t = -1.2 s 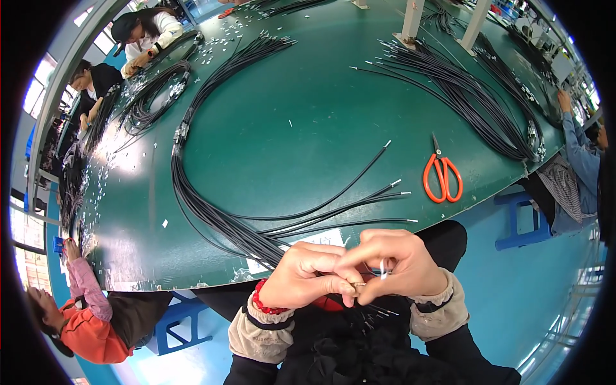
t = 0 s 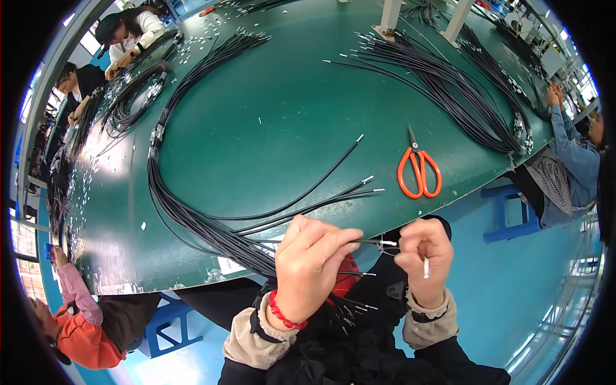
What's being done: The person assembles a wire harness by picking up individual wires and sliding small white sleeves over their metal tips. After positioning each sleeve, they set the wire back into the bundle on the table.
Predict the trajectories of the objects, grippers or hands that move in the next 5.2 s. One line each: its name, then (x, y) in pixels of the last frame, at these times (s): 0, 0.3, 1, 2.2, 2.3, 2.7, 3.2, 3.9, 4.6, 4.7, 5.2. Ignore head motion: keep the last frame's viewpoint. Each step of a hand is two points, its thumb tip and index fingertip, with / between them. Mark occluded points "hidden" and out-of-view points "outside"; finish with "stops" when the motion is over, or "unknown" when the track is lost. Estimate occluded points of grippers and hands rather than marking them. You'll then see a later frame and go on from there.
black wire with metal tip: (371, 242) (332, 274) (268, 274) (233, 267) (238, 266) (240, 266) (234, 268) (244, 275) (211, 279) (217, 279) (243, 275)
small white sleeve tube: (426, 268) (385, 292) (314, 300) (277, 271) (284, 271) (278, 279) (268, 276) hidden hidden hidden hidden
left hand: (347, 247)/(352, 233) (331, 268)/(333, 256) (286, 272)/(277, 265) (254, 272)/(249, 258) (255, 270)/(251, 258) (262, 271)/(252, 255) (262, 272)/(246, 256) (267, 277)/(246, 269) (246, 283)/(218, 273) (249, 282)/(224, 274) (263, 278)/(251, 267)
right hand: (385, 267)/(397, 240) (333, 278)/(347, 265) (271, 286)/(282, 259) (270, 270)/(280, 265) (268, 276)/(285, 268) (257, 305)/(289, 277) (249, 295)/(273, 275) (254, 285)/(277, 276) (236, 287)/(258, 281) (239, 290)/(262, 281) (264, 288)/(280, 275)

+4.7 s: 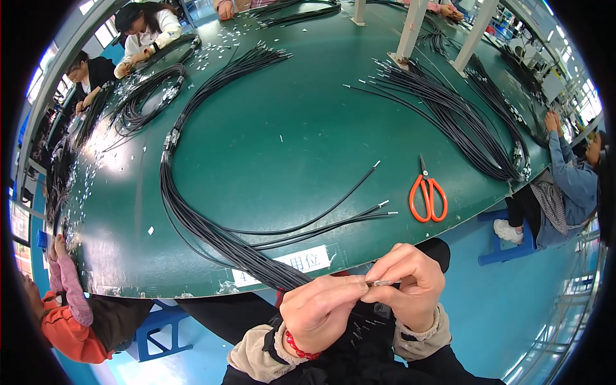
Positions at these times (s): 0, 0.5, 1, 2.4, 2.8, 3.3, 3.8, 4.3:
black wire with metal tip: (372, 283) (386, 278) (381, 292) (372, 286) (372, 283) (369, 282) (361, 278) (341, 280)
left hand: (361, 287)/(358, 281) (375, 282)/(377, 273) (368, 291)/(369, 283) (367, 290)/(358, 280) (364, 287)/(359, 278) (369, 284)/(368, 276) (367, 280)/(363, 275) (345, 285)/(345, 284)
right hand: (357, 294)/(383, 283) (374, 290)/(392, 278) (386, 277)/(398, 271) (371, 291)/(386, 279) (373, 287)/(390, 278) (375, 291)/(394, 277) (373, 289)/(386, 275) (369, 279)/(383, 267)

